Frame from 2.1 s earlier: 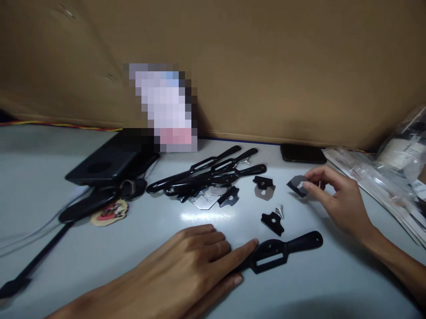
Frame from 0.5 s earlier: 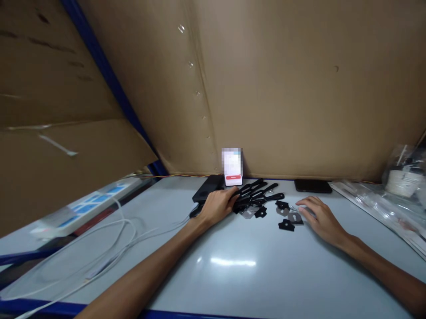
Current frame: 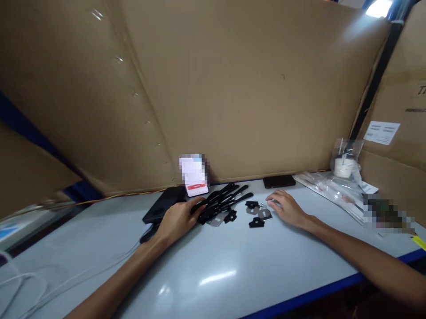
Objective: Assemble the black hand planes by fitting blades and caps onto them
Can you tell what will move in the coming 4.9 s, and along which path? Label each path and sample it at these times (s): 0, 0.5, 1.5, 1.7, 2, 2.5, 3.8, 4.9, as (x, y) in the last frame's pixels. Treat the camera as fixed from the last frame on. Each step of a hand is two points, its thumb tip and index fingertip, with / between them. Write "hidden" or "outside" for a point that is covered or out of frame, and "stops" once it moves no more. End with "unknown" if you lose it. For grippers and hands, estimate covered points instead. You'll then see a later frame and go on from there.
black hand plane body: (213, 197) (216, 198) (230, 204) (228, 201) (228, 202) (227, 199) stops
black hand plane body: (220, 200) (220, 200) (236, 212) (235, 211) (235, 211) (241, 210) (236, 204) (236, 202)
black hand plane body: (228, 200) (228, 200) (245, 216) (246, 214) (243, 216) (248, 213) (252, 207) (254, 206)
black hand plane body: (230, 206) (230, 206) (243, 224) (244, 224) (241, 223) (247, 219) (251, 225) (254, 221)
black plane cap: (256, 223) (256, 223) (256, 223) (256, 223) (260, 231) (265, 232) (266, 238) (266, 238)
black plane cap: (230, 216) (230, 216) (244, 233) stops
left hand: (203, 205)/(204, 200) (206, 206)/(208, 202) (218, 211)/(222, 208) (216, 208)/(219, 206) (229, 216)/(234, 201) (236, 223)/(243, 206) (226, 206)/(227, 200) (220, 226)/(231, 218)
right hand: (268, 201)/(265, 203) (268, 201)/(266, 204) (269, 199)/(264, 199) (259, 215)/(254, 202) (255, 227)/(250, 208) (258, 228)/(255, 200) (273, 197)/(269, 198) (270, 201)/(264, 201)

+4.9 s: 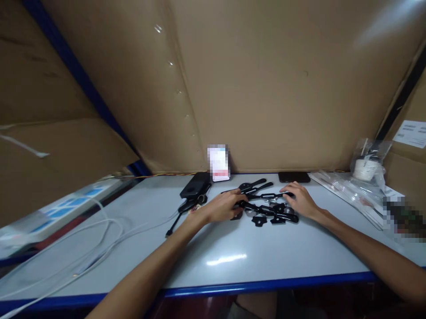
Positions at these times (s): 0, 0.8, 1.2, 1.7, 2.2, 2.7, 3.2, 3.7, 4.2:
black hand plane body: (267, 210) (269, 210) (271, 211) (272, 211) (272, 212) (274, 215) (272, 200) (302, 184) (297, 191)
left hand: (237, 209)/(247, 204) (243, 210)/(246, 207) (250, 211)/(249, 207) (249, 211)/(254, 207) (248, 211)/(250, 212) (253, 217)/(257, 216) (256, 205)/(261, 198) stops
right hand: (284, 194)/(278, 194) (284, 193)/(281, 196) (290, 197)/(281, 197) (288, 197)/(285, 199) (293, 191)/(287, 193) (288, 193)/(283, 196) (279, 198)/(278, 201) (301, 184)/(299, 184) (298, 190)/(295, 188)

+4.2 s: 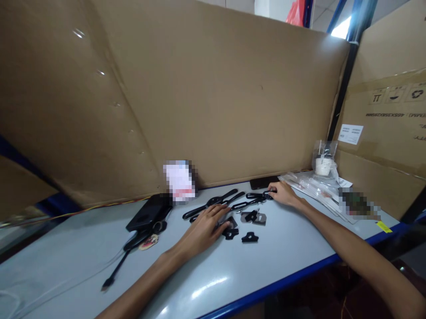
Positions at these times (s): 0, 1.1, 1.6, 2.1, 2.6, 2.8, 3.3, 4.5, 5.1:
black hand plane body: (240, 206) (232, 208) (232, 209) (234, 209) (234, 210) (234, 210) (234, 209) (232, 208) (222, 194)
left hand: (228, 221)/(232, 209) (221, 218)/(225, 216) (221, 218)/(225, 215) (219, 217)/(226, 214) (207, 209)/(218, 201) (214, 210)/(223, 200) (218, 215)/(223, 211) (217, 213)/(219, 212) (207, 204)/(210, 203)
right hand: (270, 193)/(267, 193) (258, 201)/(253, 194) (260, 203)/(252, 198) (267, 199)/(260, 199) (265, 187)/(266, 194) (264, 194)/(259, 193) (254, 205)/(251, 203) (254, 204)/(251, 202) (246, 200)/(240, 186)

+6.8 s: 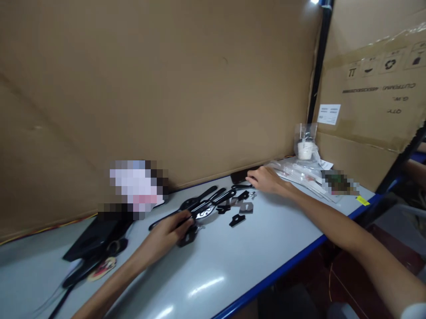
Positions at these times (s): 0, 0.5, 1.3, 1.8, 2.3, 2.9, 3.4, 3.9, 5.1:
black hand plane body: (205, 212) (214, 220) (216, 224) (216, 224) (216, 225) (230, 244) stops
left hand: (200, 219)/(190, 227) (200, 227)/(195, 236) (201, 231)/(200, 239) (201, 231)/(198, 240) (202, 232)/(200, 240) (223, 248)/(211, 255) (223, 248)/(212, 255) (229, 255)/(213, 251) (228, 251)/(213, 252)
right hand: (249, 179)/(252, 184) (252, 188)/(254, 191) (252, 193)/(253, 194) (252, 193)/(252, 195) (259, 191)/(257, 194) (254, 185)/(252, 189) (260, 190)/(257, 193) (257, 191)/(257, 196) (252, 193)/(249, 196)

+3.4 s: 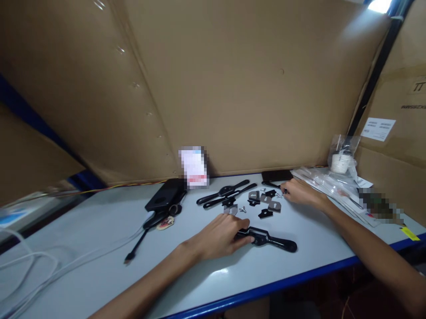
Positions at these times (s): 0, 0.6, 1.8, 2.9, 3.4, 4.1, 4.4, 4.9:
left hand: (252, 237)/(241, 240) (256, 245)/(242, 237) (255, 241)/(242, 238) stops
right hand: (288, 193)/(284, 195) (285, 193)/(284, 198) (279, 194)/(276, 196) (280, 188)/(277, 191) (286, 188)/(281, 190) (284, 189)/(281, 193) (282, 187)/(282, 189) (284, 190)/(284, 195)

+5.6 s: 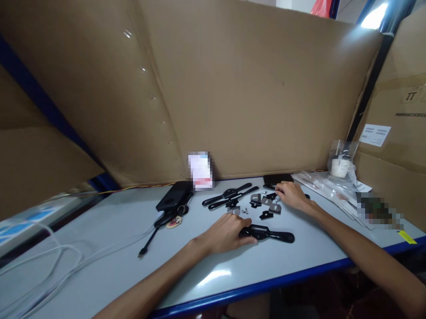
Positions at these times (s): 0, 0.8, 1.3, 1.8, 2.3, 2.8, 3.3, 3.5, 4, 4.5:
right hand: (278, 191)/(276, 193) (266, 192)/(264, 194) (267, 187)/(262, 186) (274, 185)/(270, 184) (277, 185)/(271, 184) (275, 187)/(269, 187) (267, 189)/(264, 190) (269, 186)/(266, 188) (285, 199)/(282, 197) (280, 197)/(278, 202)

